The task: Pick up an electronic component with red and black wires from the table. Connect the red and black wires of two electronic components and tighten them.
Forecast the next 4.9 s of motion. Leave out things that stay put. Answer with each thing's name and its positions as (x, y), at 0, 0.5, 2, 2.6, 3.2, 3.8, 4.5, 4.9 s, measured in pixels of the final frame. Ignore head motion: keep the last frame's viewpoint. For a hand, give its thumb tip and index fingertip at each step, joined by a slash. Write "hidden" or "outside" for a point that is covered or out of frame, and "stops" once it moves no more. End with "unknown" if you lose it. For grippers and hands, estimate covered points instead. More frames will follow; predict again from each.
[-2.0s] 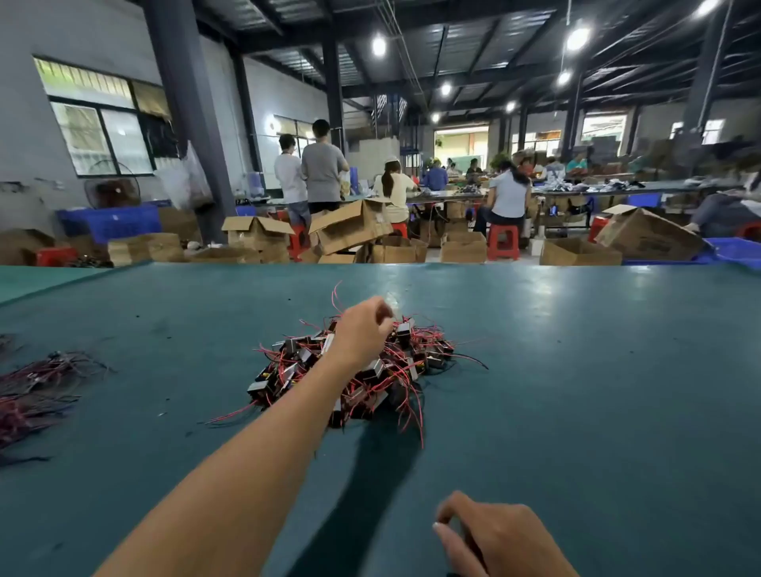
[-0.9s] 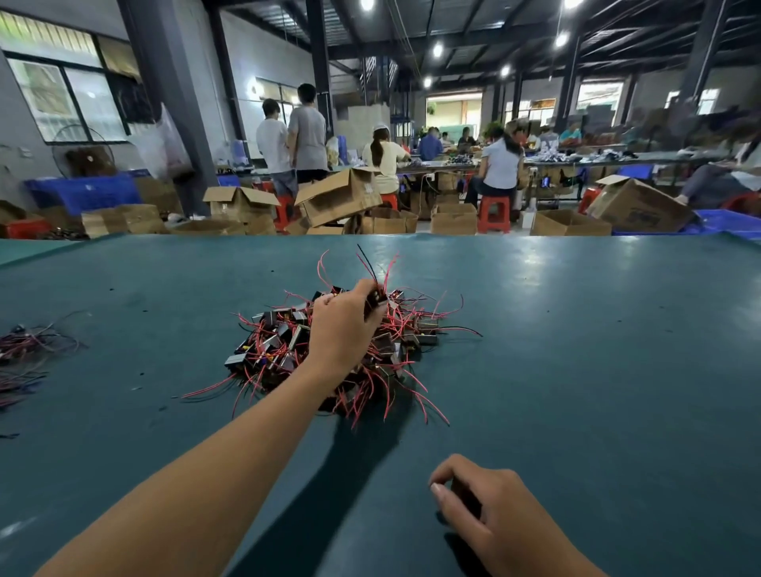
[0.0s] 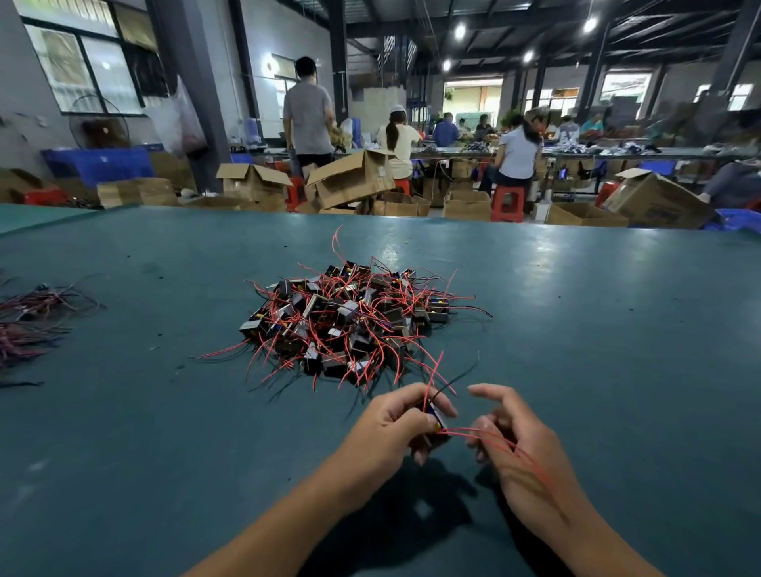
black component with red and black wires: (433, 426) (428, 414) (407, 405) (408, 460) (408, 459) (410, 458) (417, 463) (409, 449)
black component with red and black wires: hidden hidden (525, 339) (536, 482) (536, 482) (536, 482) (536, 482) (545, 474)
left hand: (429, 423)/(454, 419) (431, 415)/(449, 397) (411, 407)/(418, 399) (416, 442)/(412, 448) (421, 455)/(423, 440) (418, 449)/(422, 448) (433, 472)/(444, 456) (428, 455)/(434, 436)
right hand: (478, 420)/(466, 397) (468, 429)/(457, 419) (528, 319)/(525, 325) (544, 422)/(545, 428) (434, 487)/(448, 462) (431, 508)/(453, 488) (487, 465)/(488, 415) (514, 472)/(528, 462)

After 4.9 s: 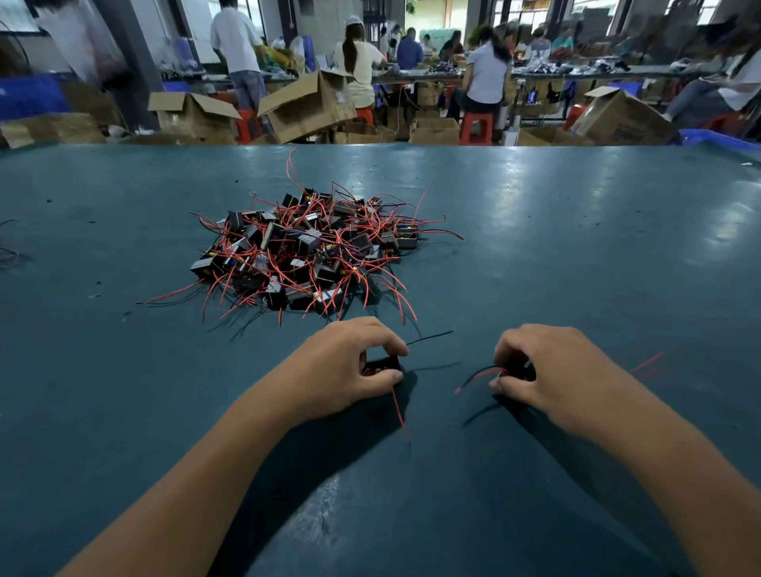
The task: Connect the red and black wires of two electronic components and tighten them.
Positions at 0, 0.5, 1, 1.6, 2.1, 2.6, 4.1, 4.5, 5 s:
black component with red and black wires: (382, 369) (381, 366) (382, 367) (384, 376) (384, 379) (381, 378) (377, 389) (381, 396) (383, 398)
black component with red and black wires: (517, 375) (485, 386) (475, 390) (490, 389) (485, 383) (491, 383) (485, 394) stops
left hand: (401, 372)/(407, 354) (403, 371)/(408, 357) (401, 376)/(409, 358) (427, 383)/(419, 373) (415, 382)/(411, 384) (414, 379)/(408, 381) (417, 336)/(423, 341) (424, 336)/(425, 344) (436, 350)/(436, 359)
right hand: (486, 379)/(499, 369) (449, 398)/(449, 359) (438, 387)/(435, 389) (444, 368)/(448, 378) (446, 354)/(451, 360) (448, 358)/(452, 366) (456, 350)/(455, 360) (457, 344)/(454, 353) (455, 345)/(451, 351)

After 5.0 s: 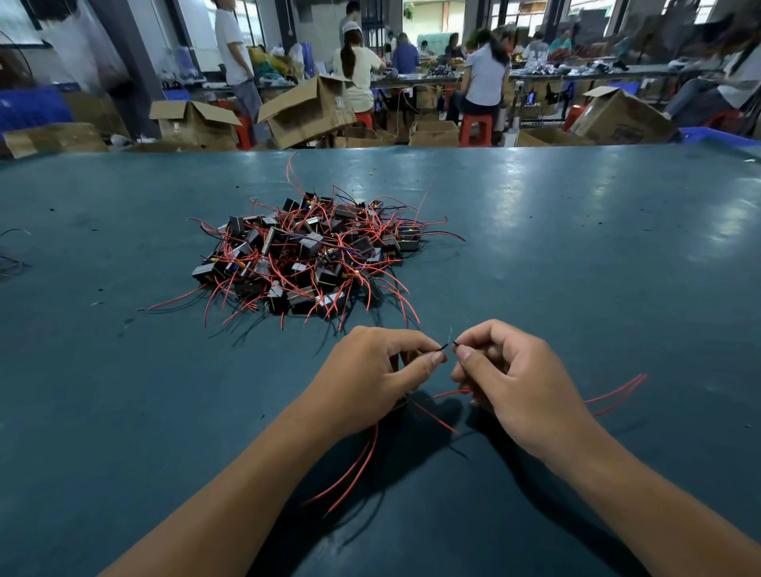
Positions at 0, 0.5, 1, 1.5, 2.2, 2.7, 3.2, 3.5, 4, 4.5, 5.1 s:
black component with red and black wires: (492, 397) (492, 397) (493, 393) (494, 386) (495, 380) (499, 377) (496, 381) (495, 381) (498, 380) (496, 383) (492, 382)
left hand: (440, 352)/(440, 361) (442, 353)/(446, 363) (442, 359)/(447, 367) (441, 349)/(440, 347) (427, 340)/(428, 369) (418, 346)/(433, 330) (441, 361)/(441, 351) (441, 357)/(433, 364) (424, 356)/(437, 341) (443, 362)/(438, 357) (436, 352)/(428, 370)
right hand: (459, 347)/(455, 353) (452, 349)/(450, 355) (448, 350)/(448, 359) (447, 353)/(452, 363) (445, 362)/(448, 370) (449, 361)/(454, 371) (444, 369)/(449, 378) (445, 371)/(448, 376) (448, 366)/(453, 375) (443, 372)/(449, 379) (443, 368)/(445, 376)

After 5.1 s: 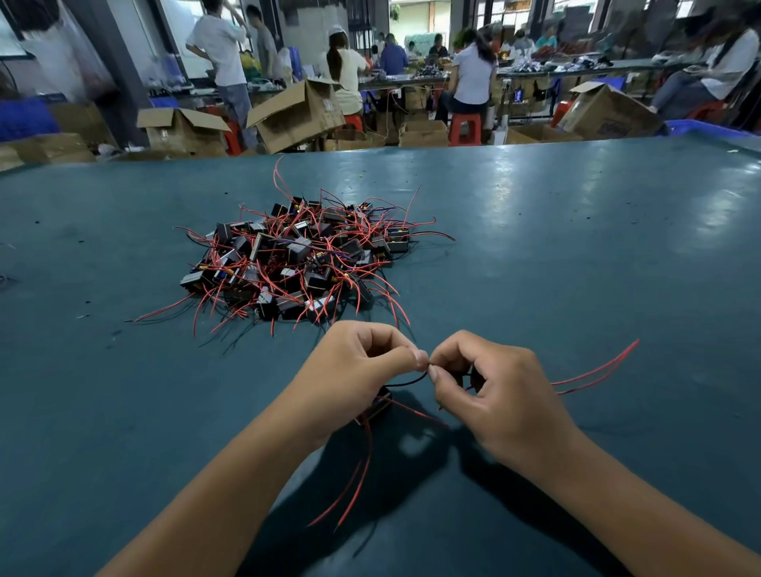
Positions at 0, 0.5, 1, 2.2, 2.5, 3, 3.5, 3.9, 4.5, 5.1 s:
black component with red and black wires: (371, 406) (370, 404) (373, 404) (371, 403) (372, 402) (371, 404) (381, 393) (379, 399) stops
black component with red and black wires: (482, 382) (487, 380) (484, 381) (488, 380) (489, 378) (482, 385) (496, 373) (496, 373) (483, 400) (479, 400)
left hand: (425, 354)/(417, 371) (413, 356)/(430, 339) (429, 360)/(432, 350) (416, 347)/(425, 365) (407, 343)/(427, 340) (426, 351)/(423, 359) (428, 409)/(430, 394) (423, 405)/(417, 398) (417, 382)/(424, 383) (421, 373)/(423, 376)
right hand: (432, 369)/(435, 377) (436, 366)/(442, 375) (432, 370)/(437, 377) (439, 362)/(444, 373) (440, 362)/(445, 371) (434, 375)/(439, 381) (446, 349)/(451, 358) (458, 353)/(453, 347) (435, 399)/(431, 387) (437, 397)/(436, 392)

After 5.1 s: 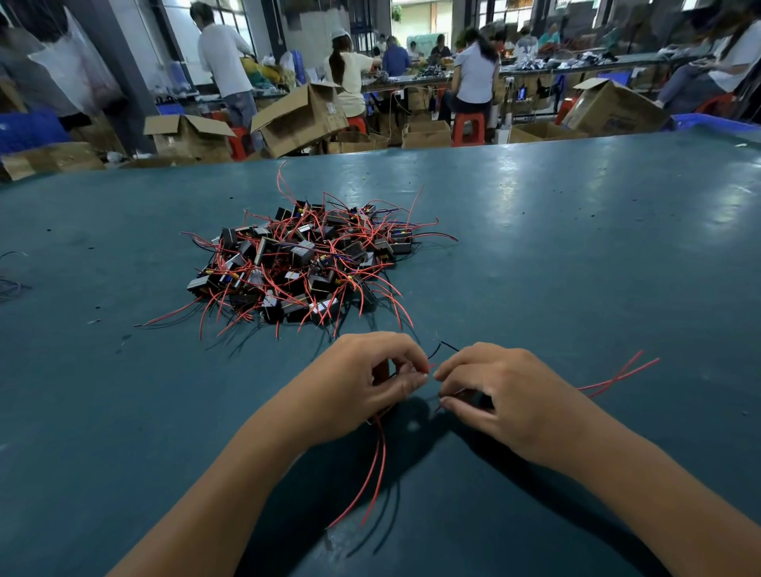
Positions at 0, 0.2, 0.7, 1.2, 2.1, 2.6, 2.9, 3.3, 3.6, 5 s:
black component with red and black wires: (379, 402) (380, 405) (385, 420) (387, 423) (385, 425) (384, 418) (389, 418) (387, 418) (388, 418) (376, 421)
black component with red and black wires: (483, 401) (487, 395) (491, 390) (495, 397) (491, 398) (494, 399) (493, 395) (488, 400) (485, 397) (483, 383)
left hand: (424, 375)/(426, 377) (420, 364)/(426, 357) (422, 352)/(427, 348) (432, 371)/(429, 371) (433, 365)/(431, 371) (422, 350)/(418, 356) (422, 356)/(422, 357) (424, 357)/(422, 362) (430, 356)/(425, 363) (424, 358)/(414, 387)
right hand: (441, 398)/(440, 393) (442, 378)/(448, 380) (456, 350)/(450, 354) (439, 352)/(445, 365) (447, 355)/(452, 371) (455, 344)/(459, 344) (453, 347)/(443, 350) (444, 353)/(444, 360) (440, 354)/(443, 360) (433, 376)/(433, 378)

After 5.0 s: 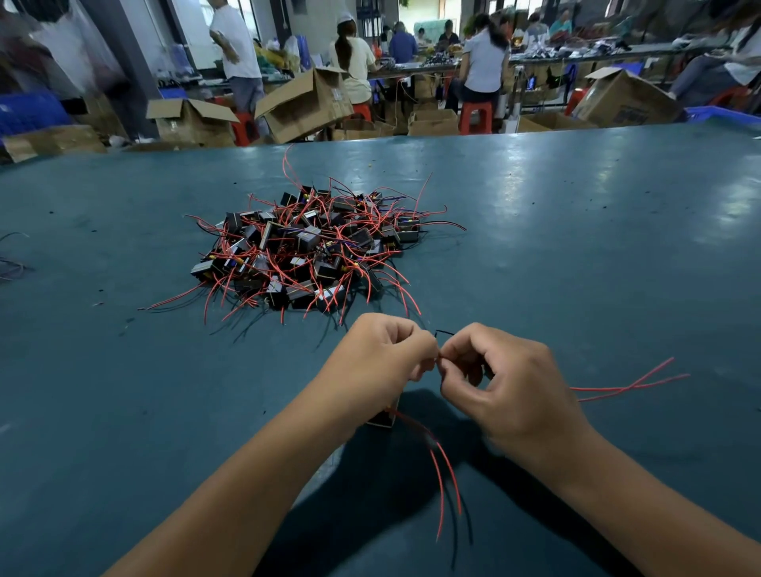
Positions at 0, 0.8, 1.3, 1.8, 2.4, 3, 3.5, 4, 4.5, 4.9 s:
black component with red and black wires: (383, 408) (387, 404) (387, 403) (391, 400) (396, 400) (396, 400) (398, 397) stops
left hand: (433, 346)/(423, 374) (442, 353)/(435, 349) (440, 353)/(434, 377) (425, 343)/(431, 335) (444, 353)/(441, 345) (443, 345)/(435, 358) (440, 349)/(432, 366) (441, 358)/(436, 356) (434, 352)/(432, 353) (445, 344)/(445, 347)
right hand: (442, 364)/(442, 365) (450, 369)/(450, 372) (447, 368)/(440, 366) (449, 360)/(454, 366) (449, 362)/(452, 368) (448, 365)/(440, 363) (448, 361)/(450, 365) (451, 348)/(454, 354) (453, 349)/(436, 321) (452, 348)/(444, 332)

